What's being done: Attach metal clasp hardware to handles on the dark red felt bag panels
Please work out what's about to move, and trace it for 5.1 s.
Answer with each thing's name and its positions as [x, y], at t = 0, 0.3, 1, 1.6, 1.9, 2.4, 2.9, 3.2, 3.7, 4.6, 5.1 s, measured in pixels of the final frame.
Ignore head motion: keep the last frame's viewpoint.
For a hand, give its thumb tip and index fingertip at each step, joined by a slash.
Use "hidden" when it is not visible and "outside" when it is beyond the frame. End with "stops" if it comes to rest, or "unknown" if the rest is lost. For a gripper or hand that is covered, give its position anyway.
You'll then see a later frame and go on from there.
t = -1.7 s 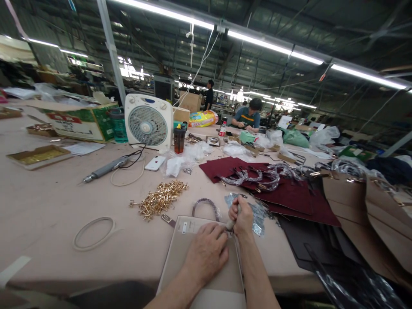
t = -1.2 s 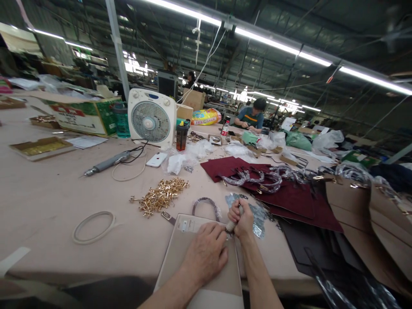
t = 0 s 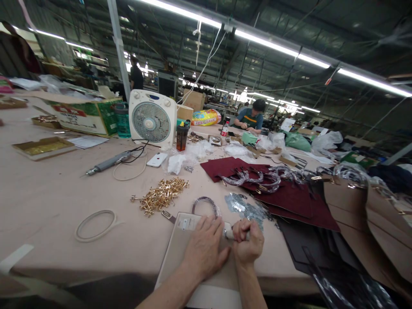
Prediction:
grey wrapped cylindrical hand tool: [236, 233] [231, 229] [230, 225] [230, 228] [231, 232] [219, 227] [210, 230] [208, 227] [208, 227] [206, 222] [212, 223]
left hand: [231, 247]/[226, 224] [231, 250]/[227, 226] [231, 251]/[226, 225] [225, 247]/[222, 220] [208, 241]/[210, 220] [202, 232]/[209, 227] [201, 232]/[207, 227] [201, 231]/[206, 228] [201, 232]/[206, 228] [203, 230]/[207, 222] [209, 240]/[207, 222]
right hand: [254, 223]/[245, 232] [242, 219]/[234, 230] [240, 204]/[236, 219] [238, 208]/[236, 222] [239, 214]/[234, 227] [234, 207]/[226, 218] [227, 217]/[218, 228] [220, 219]/[212, 229] [207, 207]/[204, 220] [210, 193]/[210, 206] [222, 200]/[218, 213]

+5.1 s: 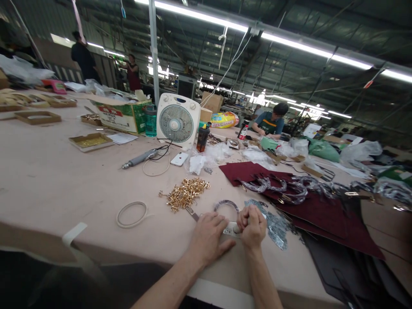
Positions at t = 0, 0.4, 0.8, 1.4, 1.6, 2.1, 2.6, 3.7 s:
grey wrapped cylindrical hand tool: [240, 227] [236, 224] [235, 226] [231, 230] [230, 232] [227, 233] [226, 234] [227, 226]
right hand: [250, 205]/[245, 218] [243, 205]/[240, 221] [241, 205]/[240, 221] [243, 212]/[240, 228] [239, 217]/[236, 233] [238, 221]/[234, 236] [232, 219]/[230, 233] [233, 205]/[231, 218]

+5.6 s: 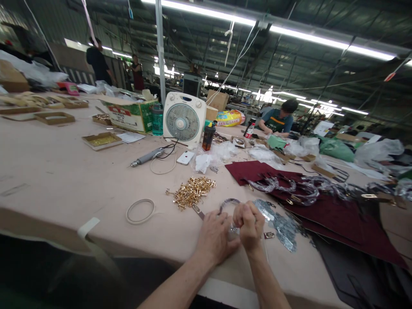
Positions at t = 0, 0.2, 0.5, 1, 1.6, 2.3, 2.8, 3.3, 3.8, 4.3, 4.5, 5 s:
grey wrapped cylindrical hand tool: [237, 226] [236, 227] [261, 254] [250, 255] [244, 236] [219, 215] [216, 218] [216, 227] [215, 230] [211, 227] [218, 221] [218, 217]
left hand: [242, 241]/[236, 220] [241, 241]/[236, 222] [242, 245]/[235, 217] [209, 224]/[207, 208] unknown
right hand: [247, 205]/[246, 221] [242, 207]/[242, 222] [282, 235]/[275, 250] [266, 237]/[259, 249] [254, 210]/[249, 222] [229, 191]/[226, 201] [219, 194]/[219, 205] [225, 210]/[221, 221] [231, 219]/[221, 230] [215, 208]/[213, 222] [227, 198]/[221, 209] [224, 199]/[220, 213]

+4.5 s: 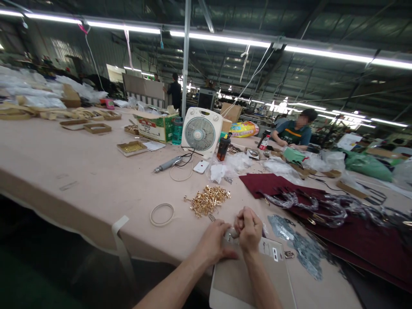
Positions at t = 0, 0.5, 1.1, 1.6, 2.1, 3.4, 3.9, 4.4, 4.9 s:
beige bag panel with dark handle: [249, 271] [248, 270] [252, 274] [252, 274] [253, 276] [251, 272] [251, 267] [249, 248] [243, 247]
grey wrapped cylindrical hand tool: [237, 230] [237, 226] [250, 250] [332, 302] [323, 282] hidden hidden hidden hidden
left hand: [239, 260]/[235, 233] [239, 262]/[234, 234] [234, 252]/[235, 227] [234, 241]/[232, 220] [224, 222]/[222, 213] [225, 238]/[227, 228] [221, 238]/[224, 224] [172, 216]/[177, 206] [166, 222]/[172, 210]
right hand: [246, 208]/[240, 219] [243, 209]/[238, 222] [246, 238]/[243, 252] [348, 271]/[339, 277] [324, 270]/[325, 264] unknown

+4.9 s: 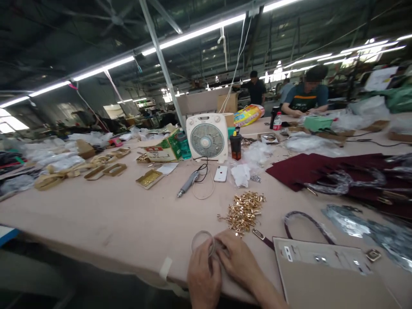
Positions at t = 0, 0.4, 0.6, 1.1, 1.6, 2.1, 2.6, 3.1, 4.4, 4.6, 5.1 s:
cream tape strip: [165, 270] [165, 270] [165, 270] [163, 277] [198, 276] [270, 291] [290, 303] [301, 297] [294, 292] stops
small piece of cream tape: hidden hidden hidden hidden hidden hidden hidden hidden [411, 281] [394, 264] [366, 261]
left hand: [212, 257]/[213, 241] [170, 261]/[162, 249] [143, 272]/[142, 272] [163, 277]/[163, 287] [195, 292]/[199, 291] [272, 304]/outside [296, 305]/outside [304, 300]/outside [305, 285]/[306, 302] [308, 283]/[307, 300] [308, 282]/[306, 298]
right hand: [222, 251]/[214, 244] [223, 243]/[219, 240] [223, 245]/[220, 242] [225, 248]/[221, 244] [230, 248]/[226, 244] [286, 304]/[274, 282] [303, 308]/outside [312, 301]/[311, 307] outside [407, 268]/[400, 272] [370, 260]/[377, 270]

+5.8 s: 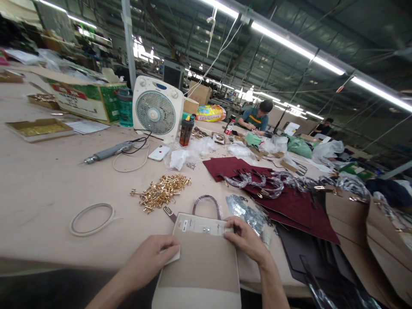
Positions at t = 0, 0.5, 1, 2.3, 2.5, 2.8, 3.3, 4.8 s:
left hand: [181, 246]/[177, 259] [180, 252]/[188, 250] [169, 263]/[179, 222] [177, 246]/[172, 260] [178, 245]/[173, 257] [178, 248]/[174, 260] [178, 247]/[175, 259] [170, 259]/[178, 223]
right hand: [226, 234]/[226, 228] [226, 225]/[225, 224] [186, 251]/[183, 239] [180, 252]/[176, 259] [194, 248]/[191, 253] [214, 227]/[211, 230] [207, 225]/[205, 228] [190, 246]/[187, 238]

